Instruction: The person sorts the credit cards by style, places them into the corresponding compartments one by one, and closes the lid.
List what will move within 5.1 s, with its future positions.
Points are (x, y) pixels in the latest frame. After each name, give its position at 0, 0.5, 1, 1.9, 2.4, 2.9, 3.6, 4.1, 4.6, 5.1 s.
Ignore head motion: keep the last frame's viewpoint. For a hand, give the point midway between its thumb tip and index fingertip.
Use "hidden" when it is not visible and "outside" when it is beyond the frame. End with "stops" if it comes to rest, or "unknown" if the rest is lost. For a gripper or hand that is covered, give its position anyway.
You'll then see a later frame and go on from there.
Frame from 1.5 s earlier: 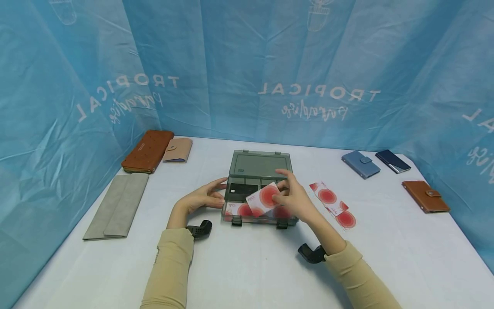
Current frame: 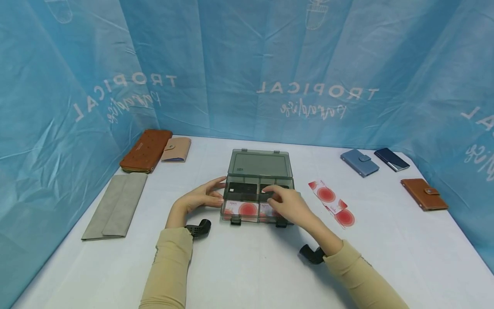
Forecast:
red and white credit card: (322, 191) (322, 191) (322, 192) (318, 185) (284, 195) (276, 210) stops
red and white credit card: (333, 204) (333, 204) (333, 204) (333, 204) (333, 204) (333, 204) (325, 196) (322, 192) stops
right hand: (260, 195) (310, 186) (321, 196) (319, 174) (289, 190) (278, 204) (295, 192) (320, 196) (323, 201) (323, 196)

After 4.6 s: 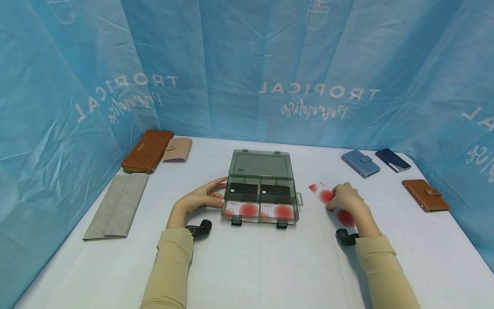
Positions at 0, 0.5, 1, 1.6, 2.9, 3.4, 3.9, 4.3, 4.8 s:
red and white credit card: (323, 194) (322, 192) (312, 178) (251, 202) (242, 210) stops
red and white credit card: (344, 217) (344, 217) (344, 217) (344, 217) (344, 217) (344, 217) (340, 213) (334, 208) (303, 192)
right hand: (324, 202) (324, 196) (312, 176) (257, 194) (271, 196) (323, 201) (342, 220) (337, 209) (308, 187)

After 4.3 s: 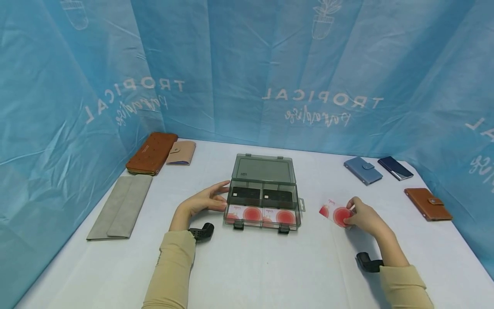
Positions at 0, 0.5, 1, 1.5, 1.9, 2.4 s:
red and white credit card: (337, 214) (306, 197) (282, 211) (279, 216) stops
right hand: (339, 215) (310, 192) (284, 204) (282, 211) (283, 192) (290, 167)

